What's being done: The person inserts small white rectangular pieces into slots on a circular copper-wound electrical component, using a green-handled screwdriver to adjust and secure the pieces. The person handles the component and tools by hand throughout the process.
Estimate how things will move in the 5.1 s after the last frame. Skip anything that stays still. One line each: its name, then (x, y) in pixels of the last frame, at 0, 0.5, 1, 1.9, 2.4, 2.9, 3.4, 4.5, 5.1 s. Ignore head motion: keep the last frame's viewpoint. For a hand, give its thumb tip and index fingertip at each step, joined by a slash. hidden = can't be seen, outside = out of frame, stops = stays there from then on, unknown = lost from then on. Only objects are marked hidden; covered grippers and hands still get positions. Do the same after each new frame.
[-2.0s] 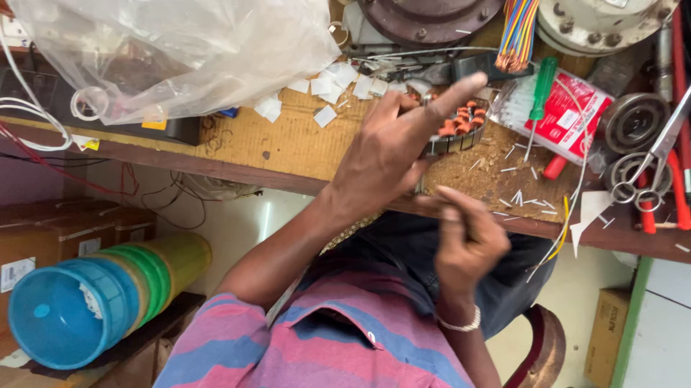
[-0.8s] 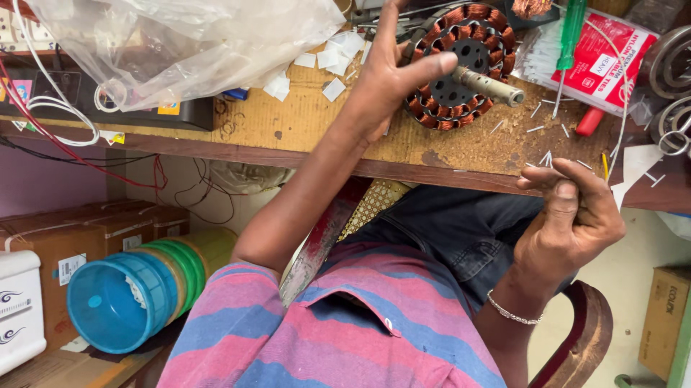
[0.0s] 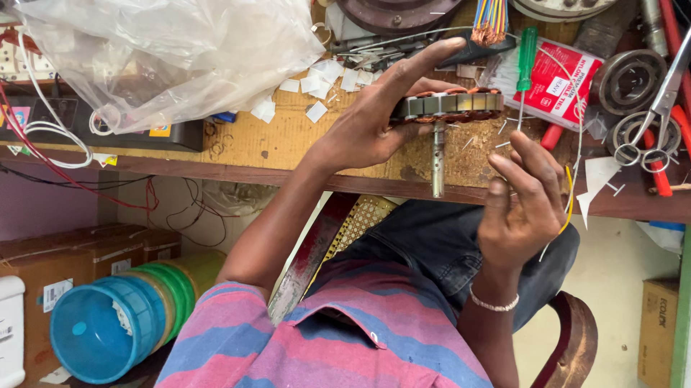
copper-wound stator with shaft: (445, 107) (435, 103) (452, 102) (428, 89) (436, 94) (453, 110) (453, 113) (452, 137) (452, 137)
left hand: (432, 134)/(442, 49) (430, 139)/(442, 33) (452, 123)/(468, 10) (426, 109)/(424, 71) (437, 116)/(447, 63) (446, 129)/(474, 74) (444, 124)/(470, 83) (347, 146)/(333, 104) (333, 138)/(334, 126)
right hand: (495, 172)/(497, 155) (461, 131)/(461, 103) (481, 123)/(481, 109) (460, 136)/(463, 91) (466, 134)/(471, 93) (472, 139)/(482, 122) (466, 136)/(477, 123) unknown

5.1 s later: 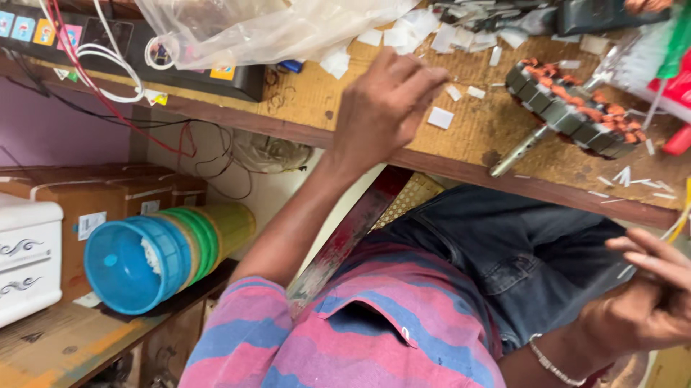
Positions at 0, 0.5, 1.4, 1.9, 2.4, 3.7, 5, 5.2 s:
small white rectangular piece: hidden hidden hidden (453, 209) (461, 227) (508, 247) (580, 253) (597, 249)
left hand: (422, 86)/(429, 71) (318, 26)/(317, 19) (385, 10)/(383, 16) (441, 198)/(449, 196) (452, 228)/(463, 220) (505, 244)/(509, 247) (573, 245)/(572, 242) (586, 242)/(588, 242)
right hand: (644, 268)/(632, 268) (629, 298)/(621, 294) (622, 296)/(609, 295) (506, 236)/(507, 221) (473, 228)/(477, 224) outside outside (677, 267)/outside

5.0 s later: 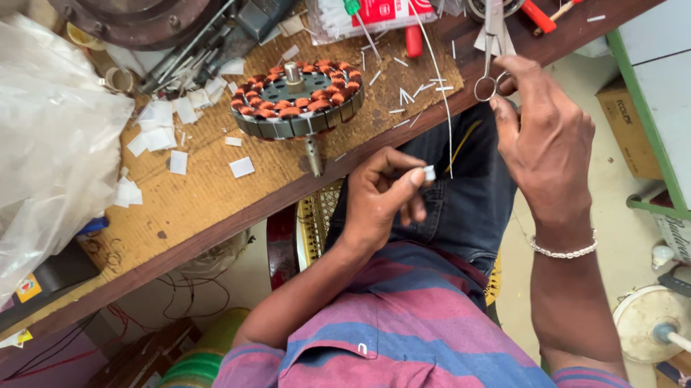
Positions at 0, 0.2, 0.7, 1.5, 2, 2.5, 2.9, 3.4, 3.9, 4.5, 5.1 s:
steel scissors: (494, 43) (505, 81) (518, 112) (489, 206) (487, 209) (489, 211) hidden hidden hidden hidden hidden
small white rectangular piece: (429, 174) (433, 163) (441, 181) (504, 158) (507, 160) (499, 155) (439, 184) (404, 186) (393, 182) (392, 199) (415, 213)
short yellow wire sleeve: (466, 138) hidden hidden hidden hidden hidden hidden hidden hidden (593, 163) outside
left hand: (417, 174)/(418, 169) (419, 166)/(425, 161) (433, 181)/(434, 178) (498, 156)/(493, 156) (503, 158)/(498, 158) (488, 151)/(488, 150) (430, 191)/(435, 170) (398, 192)/(401, 178) (388, 185)/(387, 177) (391, 204)/(397, 191) (410, 226)/(410, 209)
right hand: (494, 103)/(503, 69) (496, 123)/(527, 55) (522, 133)/(524, 88) (451, 265)/(442, 223) (450, 266)/(444, 226) (461, 251)/(452, 229) (589, 138)/(573, 126) (510, 125)/(506, 122) (441, 146)/(439, 141) (513, 168)/(515, 157) (427, 209)/(424, 187)

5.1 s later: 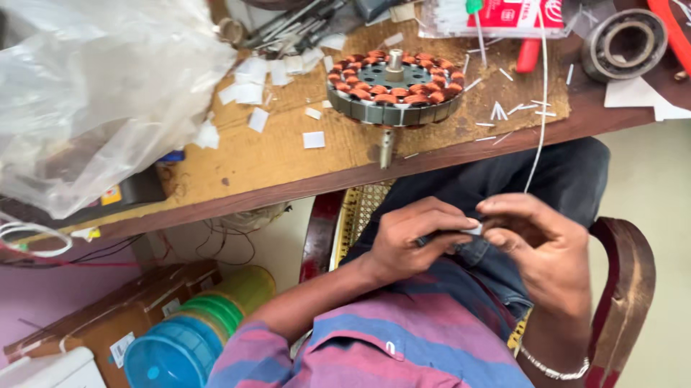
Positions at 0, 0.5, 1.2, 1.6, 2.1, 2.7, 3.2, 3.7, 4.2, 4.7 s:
copper-wound stator with shaft: (395, 87) (395, 87) (395, 87) (412, 70) (389, 57) (370, 71) (385, 77) (374, 90) (403, 84) (414, 75)
small white rectangular piece: (474, 228) (474, 215) (490, 206) (529, 181) (575, 168) (377, 66) (370, 89) (356, 99) (375, 96) (378, 88)
short yellow wire sleeve: (640, 36) outside stops
left hand: (465, 240)/(471, 223) (464, 223)/(466, 209) (443, 214)/(449, 197) (402, 135)/(464, 54) (391, 89)/outside (361, 106)/(340, 23) (362, 107)/(349, 39) (334, 120)/(311, 15) (364, 112)/(365, 62) (374, 101)/(364, 53)
right hand: (486, 228)/(490, 205) (484, 212)/(504, 184) (492, 201)/(503, 199) (536, 182)/(541, 178) (574, 164)/(585, 163) (388, 62)/(394, 50) (383, 80)/(379, 75) (368, 98)/(366, 81) (383, 92)/(392, 85) (389, 85)/(394, 81)

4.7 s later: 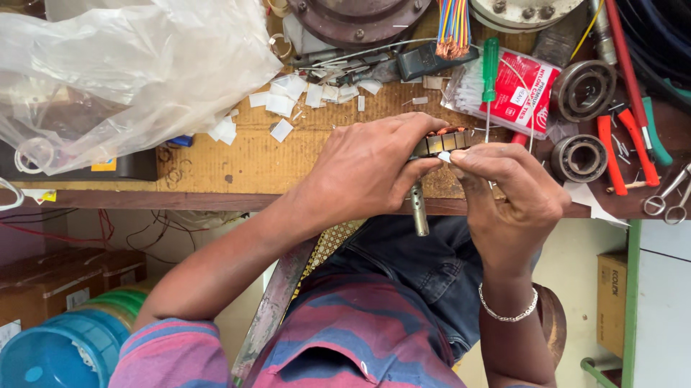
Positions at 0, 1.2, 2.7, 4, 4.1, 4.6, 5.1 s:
copper-wound stator with shaft: (441, 143) (406, 147) (434, 143) (445, 141) (445, 139) (440, 140) (415, 164)
small white rectangular piece: (445, 157) (419, 159) (444, 159) (445, 155) (442, 153) (437, 156) (419, 180)
left hand: (437, 166)/(438, 125) (394, 170)/(400, 160) (430, 162)/(437, 127) (439, 166)/(428, 129) (437, 164)/(419, 133) (433, 163)/(424, 128) (413, 201)/(418, 134)
right hand: (454, 158)/(462, 158) (435, 165)/(436, 153) (455, 164)/(462, 157) (455, 163)/(455, 153) (452, 160)/(453, 153) (447, 160)/(445, 153) (413, 187)/(433, 142)

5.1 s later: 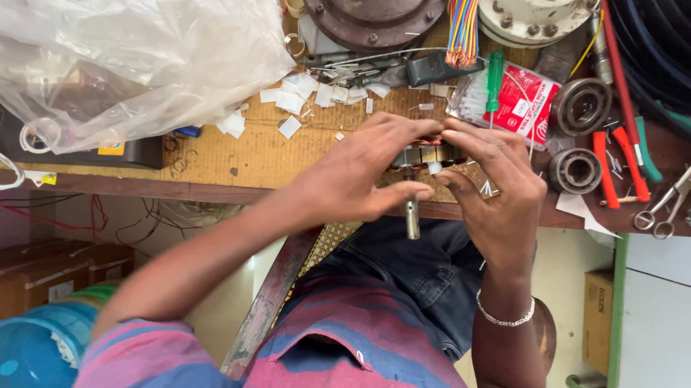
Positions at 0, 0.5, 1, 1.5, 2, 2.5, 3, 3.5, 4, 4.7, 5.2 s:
copper-wound stator with shaft: (428, 155) (420, 173) (417, 181) (422, 181) (422, 173) (431, 177) (441, 171) (457, 149) stops
green-handled screwdriver: (494, 92) (494, 92) (494, 92) (494, 92) (494, 92) (494, 92) (577, 129) (578, 224) (570, 216) (546, 203) (565, 173)
small white rectangular piece: (434, 167) (426, 187) (423, 195) hidden hidden hidden hidden hidden hidden hidden hidden
left hand: (426, 188)/(436, 122) (429, 197)/(414, 144) (428, 200)/(413, 159) (439, 216)/(420, 171) (438, 208)/(421, 172) (435, 221)/(426, 164) (451, 200)/(437, 163) (454, 188)/(467, 145) (459, 198)/(461, 155) (456, 196)/(480, 153) (449, 195)/(475, 152)
right hand: (428, 173)/(451, 130) (423, 193)/(443, 154) (419, 197)/(439, 170) (431, 213)/(453, 175) (430, 197)/(444, 179) (506, 123)/(512, 105) (539, 133)/(581, 99) (552, 213)/(656, 185) (535, 209)/(644, 191) (497, 181)/(533, 168) (521, 170)/(554, 150)

